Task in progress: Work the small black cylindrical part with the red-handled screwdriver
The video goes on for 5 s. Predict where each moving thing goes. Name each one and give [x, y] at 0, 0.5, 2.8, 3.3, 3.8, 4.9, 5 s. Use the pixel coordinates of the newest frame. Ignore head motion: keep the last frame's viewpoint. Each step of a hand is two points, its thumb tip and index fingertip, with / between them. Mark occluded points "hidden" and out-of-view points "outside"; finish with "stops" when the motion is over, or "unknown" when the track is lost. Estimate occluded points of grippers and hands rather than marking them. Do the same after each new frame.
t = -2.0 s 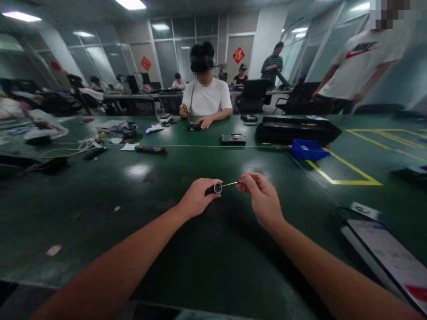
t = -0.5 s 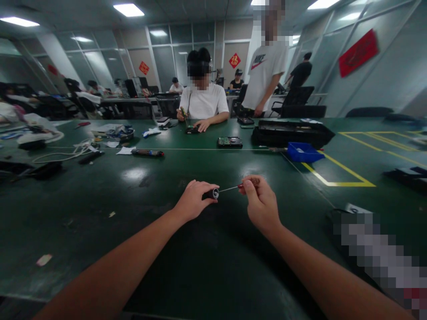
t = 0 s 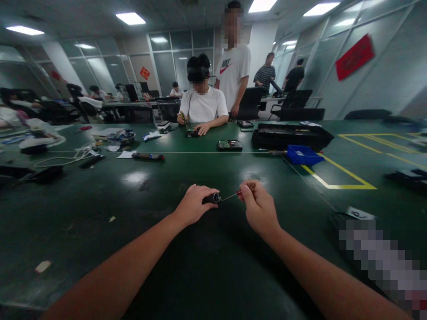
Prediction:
small black cylindrical part with silver rim: [213, 198] [209, 190] hidden hidden [80, 178] [208, 200] [208, 199]
left hand: [216, 206]/[220, 193] [212, 195]/[215, 182] unknown
right hand: [243, 185]/[240, 189] [247, 182]/[244, 183] [247, 183]/[242, 184] [246, 184]/[241, 184] [244, 184]/[240, 184] [233, 189]/[235, 196] [236, 188]/[236, 193]

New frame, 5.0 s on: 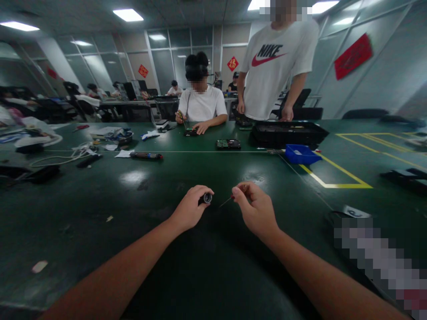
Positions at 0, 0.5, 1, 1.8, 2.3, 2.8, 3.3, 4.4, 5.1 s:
right hand: [234, 188]/[234, 192] [237, 188]/[234, 186] [237, 188]/[234, 186] [231, 189]/[238, 200] [232, 192]/[231, 194] [235, 190]/[228, 195] [241, 180]/[235, 184] [232, 188]/[230, 190] [235, 185]/[232, 187]

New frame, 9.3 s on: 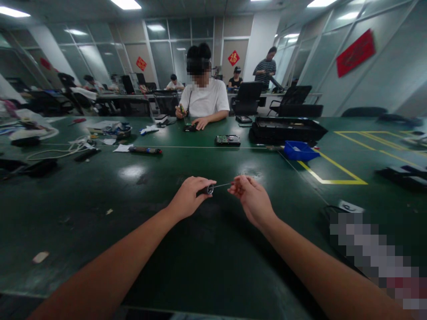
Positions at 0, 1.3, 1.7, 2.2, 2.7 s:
left hand: [210, 195]/[216, 183] [210, 197]/[216, 185] [210, 197]/[215, 186] [210, 195]/[213, 184] [212, 191]/[209, 187]

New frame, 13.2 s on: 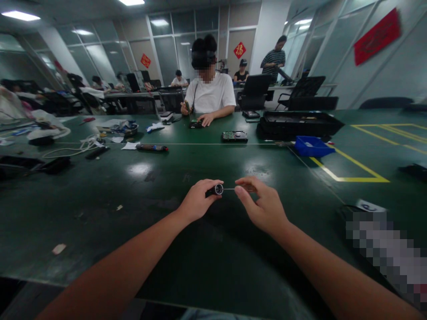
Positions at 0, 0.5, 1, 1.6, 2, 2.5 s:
red-handled screwdriver: [238, 188] [239, 188] [245, 183] [238, 185] [243, 182] [240, 184]
right hand: [238, 187]/[235, 185] [242, 184]/[239, 181] [253, 173]/[249, 178] [243, 178]/[240, 181] [249, 177]/[246, 178] [245, 180]/[242, 181]

